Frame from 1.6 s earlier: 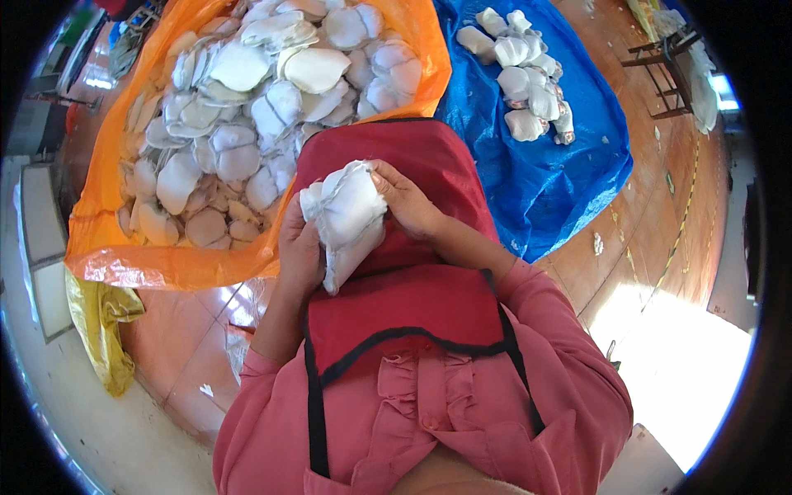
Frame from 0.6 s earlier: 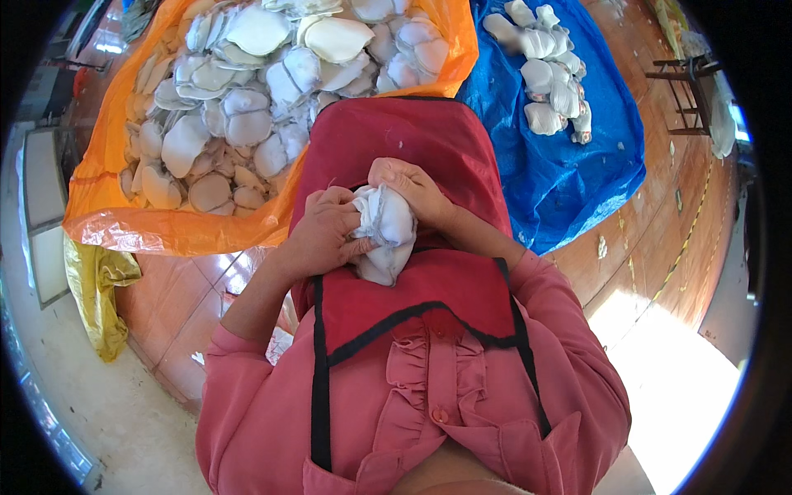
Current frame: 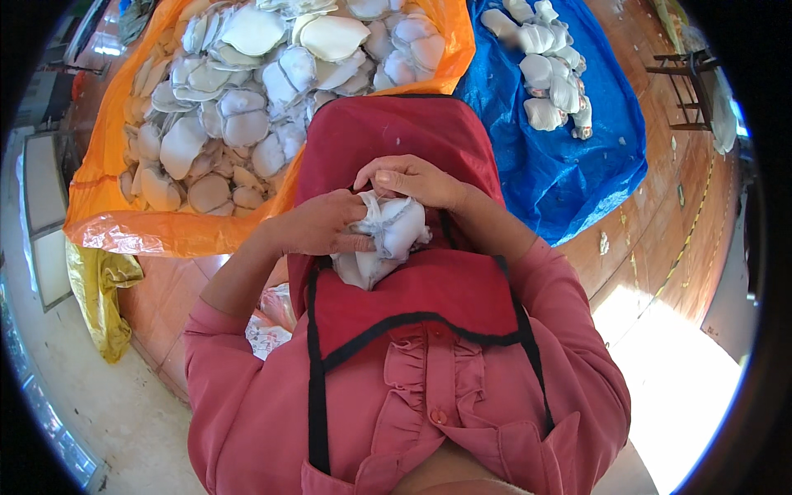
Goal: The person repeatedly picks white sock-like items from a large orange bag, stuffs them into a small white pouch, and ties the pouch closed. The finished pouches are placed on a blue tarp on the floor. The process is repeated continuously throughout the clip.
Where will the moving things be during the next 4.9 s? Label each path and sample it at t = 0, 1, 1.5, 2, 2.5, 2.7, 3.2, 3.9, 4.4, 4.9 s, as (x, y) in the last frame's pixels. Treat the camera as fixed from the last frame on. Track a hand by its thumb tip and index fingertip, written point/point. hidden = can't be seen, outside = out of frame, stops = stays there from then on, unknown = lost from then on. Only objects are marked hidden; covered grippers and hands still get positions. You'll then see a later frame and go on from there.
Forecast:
white sewn fabric pouch: (382, 238) (368, 251) (366, 257) (378, 244) (373, 244) (365, 232) (340, 228) (348, 187) (348, 197) (363, 204)
left hand: (369, 249)/(367, 231) (365, 251)/(376, 232) (367, 262)/(374, 240) (370, 272)/(368, 234) (366, 279)/(364, 239) (359, 273)/(348, 231) (341, 255)/(331, 223) (319, 196)/(332, 166) (324, 190)/(334, 167) (348, 204)/(351, 178)
right hand: (375, 177)/(366, 194) (376, 229)/(383, 219) (381, 252)/(388, 230) (425, 248)/(381, 223) (407, 243)/(372, 220) (397, 228)/(376, 195) (365, 228)/(351, 188) (377, 163)/(369, 141) (370, 181)/(358, 144) (371, 190)/(360, 160)

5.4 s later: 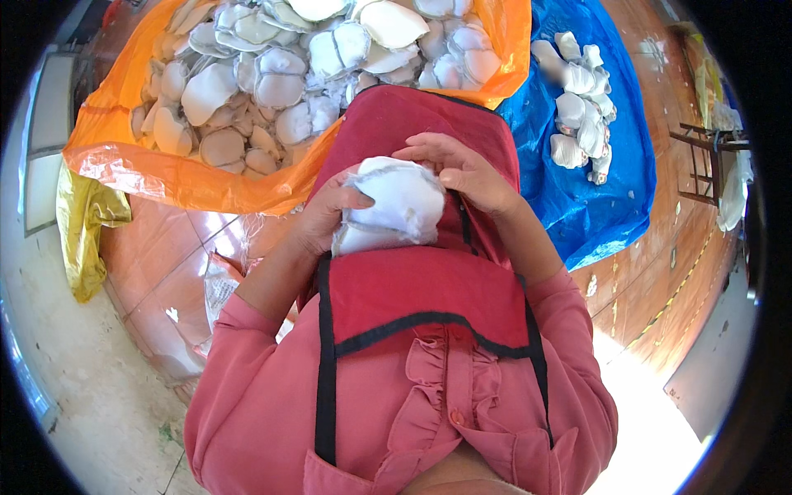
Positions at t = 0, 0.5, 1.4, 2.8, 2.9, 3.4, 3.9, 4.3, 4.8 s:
white sewn fabric pouch: (392, 205) (393, 216) (390, 219) (389, 134) (389, 134) (391, 139) (399, 134) (392, 129) (382, 212)
left hand: (368, 201)/(395, 168) (376, 210)/(401, 188) (383, 210)/(387, 194) (401, 195)/(381, 179) (395, 188)/(383, 165) (391, 177)/(378, 145) (408, 195)/(379, 160) (391, 178)/(369, 147) (357, 235)/(370, 196)
right hand: (435, 182)/(404, 146) (424, 212)/(390, 185) (402, 207)/(392, 187) (405, 166)/(425, 134) (404, 166)/(426, 136) (399, 167)/(423, 143) (403, 159)/(429, 142) (412, 164)/(426, 133) (411, 231)/(377, 147)

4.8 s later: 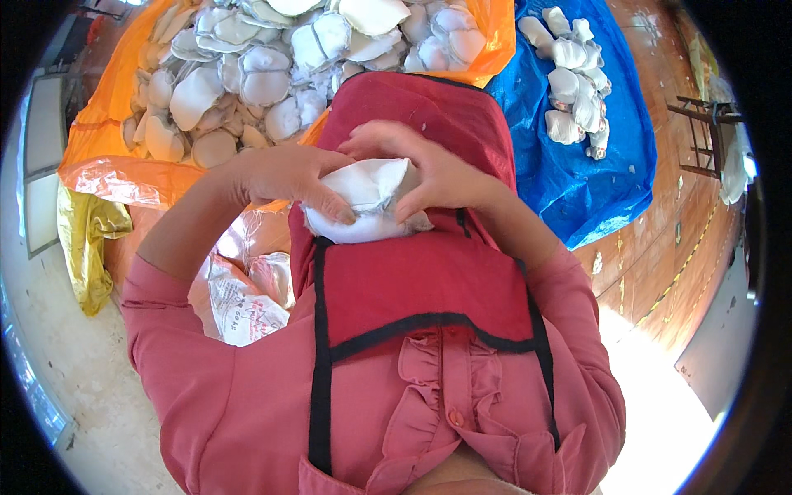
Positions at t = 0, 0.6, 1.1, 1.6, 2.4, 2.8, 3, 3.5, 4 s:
white sewn fabric pouch: (369, 200) (371, 198) (369, 185) (368, 183) (381, 179) (377, 182) (377, 181) (372, 172) (368, 185)
left hand: (344, 226)/(358, 185) (368, 206)/(371, 186) (368, 170)/(363, 166) (349, 155)/(361, 159) (376, 222)/(373, 186) (359, 232)/(364, 195) (350, 220)/(359, 177) (348, 198)/(366, 142) (338, 212)/(368, 160)
right hand: (398, 218)/(359, 135) (395, 208)/(365, 151) (393, 167)/(394, 133) (392, 175)/(397, 148) (390, 188)/(397, 166) (389, 195)/(395, 175) (395, 178)/(395, 173) (407, 169)/(401, 154) (404, 183)/(400, 143)

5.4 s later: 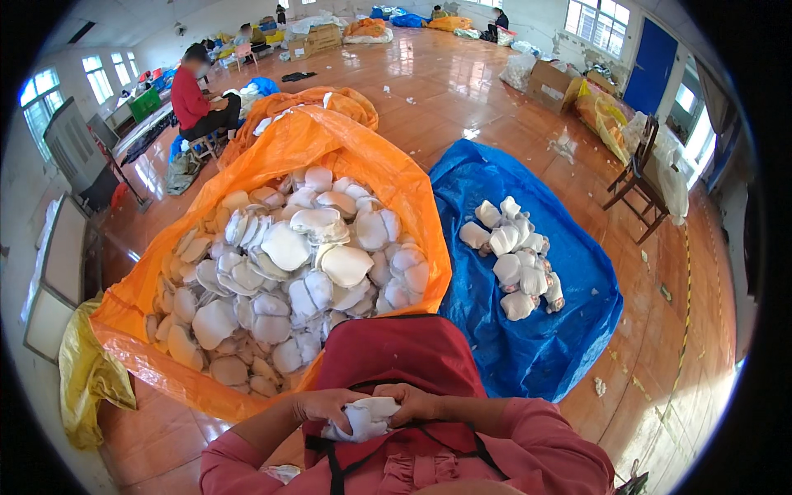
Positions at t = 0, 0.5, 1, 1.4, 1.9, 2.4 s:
left hand: (348, 434)/(380, 412) (349, 428)/(379, 403) (356, 417)/(375, 392) (362, 422)/(365, 398) (355, 423)/(366, 405) (357, 411)/(360, 401)
right hand: (392, 427)/(372, 413) (387, 424)/(364, 405) (381, 412)/(366, 394) (385, 413)/(372, 400) (383, 413)/(372, 398) (380, 403)/(365, 393)

